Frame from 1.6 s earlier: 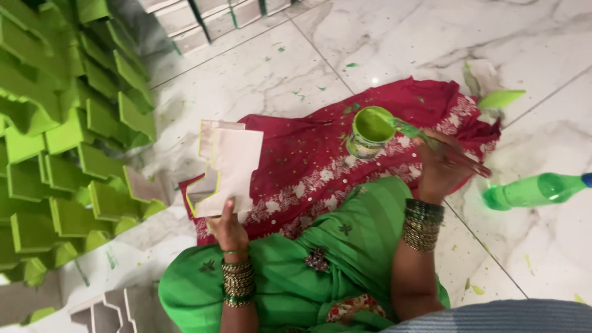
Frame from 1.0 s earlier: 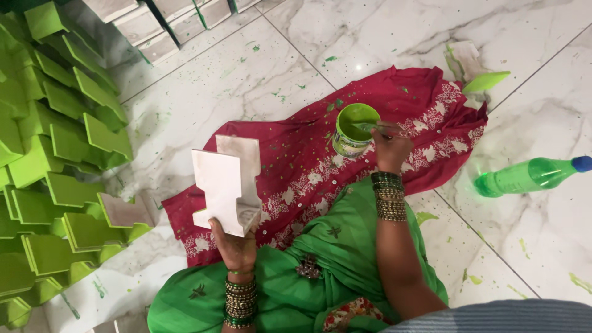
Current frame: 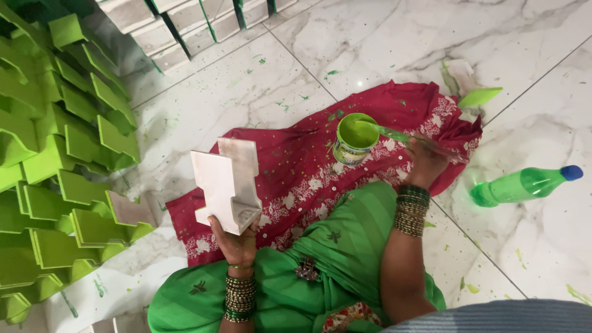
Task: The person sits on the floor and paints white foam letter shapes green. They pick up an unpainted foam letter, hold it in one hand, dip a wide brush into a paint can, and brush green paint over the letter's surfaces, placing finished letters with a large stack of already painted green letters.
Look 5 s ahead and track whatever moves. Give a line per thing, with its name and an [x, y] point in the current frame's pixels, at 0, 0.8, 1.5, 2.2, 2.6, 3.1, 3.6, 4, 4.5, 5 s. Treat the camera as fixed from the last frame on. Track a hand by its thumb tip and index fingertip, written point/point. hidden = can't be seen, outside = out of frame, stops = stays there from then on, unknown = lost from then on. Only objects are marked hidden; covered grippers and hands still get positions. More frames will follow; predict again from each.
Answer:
white U-shaped foam piece: [227, 189] [218, 177] [201, 185] [208, 189] [218, 187] [220, 187] [220, 185] [226, 185] stops
wide paintbrush: [412, 141] [406, 147] [411, 145] [355, 160] [338, 178] [332, 178] [332, 178] stops
left hand: [208, 221]/[222, 199] [203, 210]/[226, 185] [189, 220]/[214, 190] [191, 222]/[221, 192] [198, 221]/[226, 193] [199, 221]/[226, 194] [198, 219]/[227, 192] stops
right hand: [413, 140]/[419, 135] [413, 138]/[418, 136] [421, 139]/[427, 140] [376, 160]/[379, 151] [353, 180]/[351, 166] [346, 180]/[343, 167] [345, 180]/[343, 167] [350, 176]/[348, 164] stops

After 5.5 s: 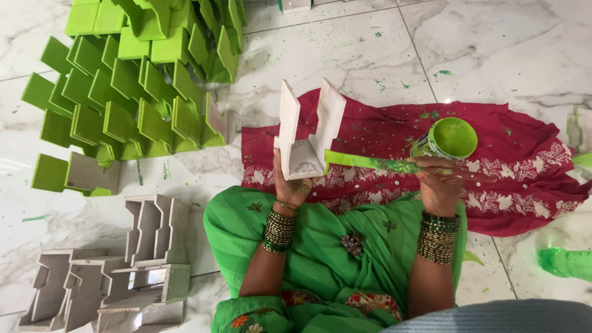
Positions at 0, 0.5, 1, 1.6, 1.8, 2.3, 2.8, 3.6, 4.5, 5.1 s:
wide paintbrush: [411, 167] [413, 164] [414, 163] [413, 160] [415, 160] [414, 159] [419, 158] [427, 154] [432, 152] [437, 152]
right hand: [422, 176]/[429, 162] [424, 173]/[431, 161] [427, 172]/[434, 160] [424, 172]/[433, 161] [427, 175]/[437, 165] [426, 174]/[436, 163] [437, 168]/[444, 157] [440, 165]/[448, 155] [452, 167]/[461, 157] [458, 168]/[467, 159]

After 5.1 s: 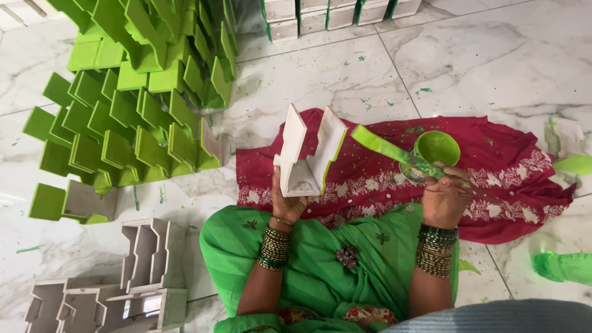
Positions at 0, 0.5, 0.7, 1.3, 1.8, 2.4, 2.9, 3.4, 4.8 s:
white U-shaped foam piece: [308, 155] [310, 156] [310, 157] [299, 153] [295, 152] [291, 150] [289, 150] [282, 146] [235, 148]
wide paintbrush: [422, 165] [423, 166] [417, 165] [385, 182] [360, 187] [363, 184] [369, 184] [376, 183] [342, 189]
left hand: [273, 169]/[299, 163] [274, 169]/[301, 163] [274, 169]/[299, 162] [267, 171]/[296, 162] [265, 171]/[295, 166] [265, 171]/[292, 166] [264, 172]/[291, 167] [260, 173]/[288, 164] [242, 182]/[254, 157]
right hand: [443, 179]/[450, 170] [446, 181]/[454, 170] [439, 178]/[445, 169] [405, 188]/[410, 178] [371, 190]/[375, 180] [373, 188]/[377, 177] [376, 188]/[380, 177] [380, 186]/[385, 175] [359, 190]/[359, 183]

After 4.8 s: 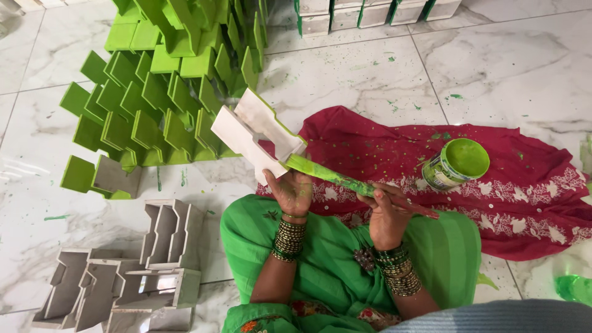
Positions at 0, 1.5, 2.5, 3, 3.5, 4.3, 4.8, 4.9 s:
wide paintbrush: [364, 189] [387, 186] [385, 185] [385, 183] [385, 184] [391, 193] [394, 190] [385, 194]
left hand: [263, 173]/[277, 150] [266, 172]/[288, 148] [266, 171]/[287, 146] [265, 171]/[290, 146] [265, 172]/[292, 148] stops
right hand: [381, 192]/[381, 184] [401, 190]/[403, 185] [397, 187]/[400, 182] [399, 186]/[402, 181] [399, 188]/[401, 182] [401, 200]/[407, 191] [401, 197]/[407, 190] [394, 200]/[400, 192]

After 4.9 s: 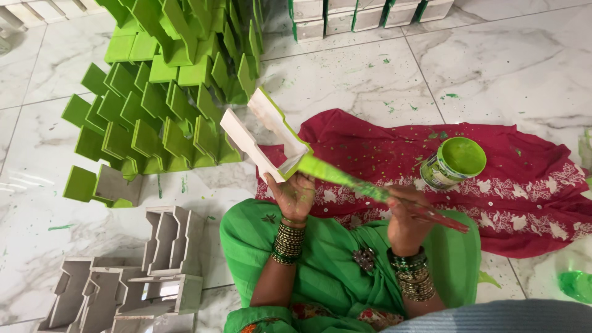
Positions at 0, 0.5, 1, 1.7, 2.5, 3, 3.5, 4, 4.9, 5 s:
white U-shaped foam piece: [267, 138] [265, 138] [266, 139] [269, 137] [280, 157] [297, 166] [304, 167] [309, 162] [306, 151] [311, 149]
wide paintbrush: [382, 195] [372, 200] [369, 206] [411, 187] [480, 190] [477, 185] [491, 191] [525, 207] [520, 192] [517, 186]
left hand: [264, 176]/[291, 154] [261, 176]/[291, 152] [261, 176]/[292, 153] [265, 176]/[290, 152] [262, 184]/[281, 168] [274, 188]/[292, 175] [280, 187]/[296, 176] [283, 180]/[308, 167] [282, 171]/[310, 158] [285, 169]/[313, 158]
right hand: [391, 201]/[397, 193] [380, 207]/[384, 198] [380, 206]/[383, 199] [422, 191]/[427, 187] [474, 190]/[487, 187] [467, 183]/[479, 181] [494, 189]/[506, 190] [533, 208]/[549, 213] [528, 200]/[534, 198] [524, 198]/[534, 195]

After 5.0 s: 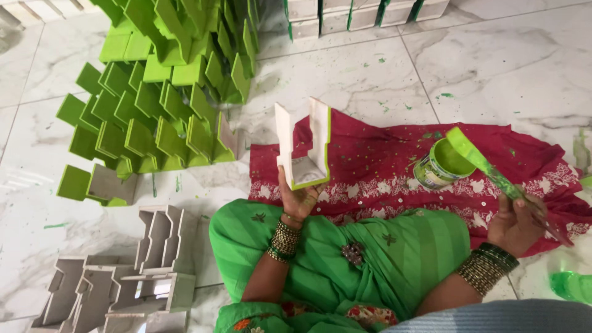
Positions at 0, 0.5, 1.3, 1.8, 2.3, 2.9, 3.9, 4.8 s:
white U-shaped foam piece: [303, 150] [313, 152] [323, 152] [324, 152] [322, 152] stops
wide paintbrush: [509, 188] [388, 186] [383, 186] [383, 185] [381, 183] [386, 179] stops
left hand: [277, 169]/[306, 159] [283, 169]/[310, 164] stops
right hand: [516, 200]/[526, 197] [408, 192]/[414, 179] [402, 191]/[406, 179] [400, 190]/[406, 177] [398, 189]/[405, 177] [402, 187]/[407, 176] [403, 192]/[412, 183] [398, 190]/[407, 179]

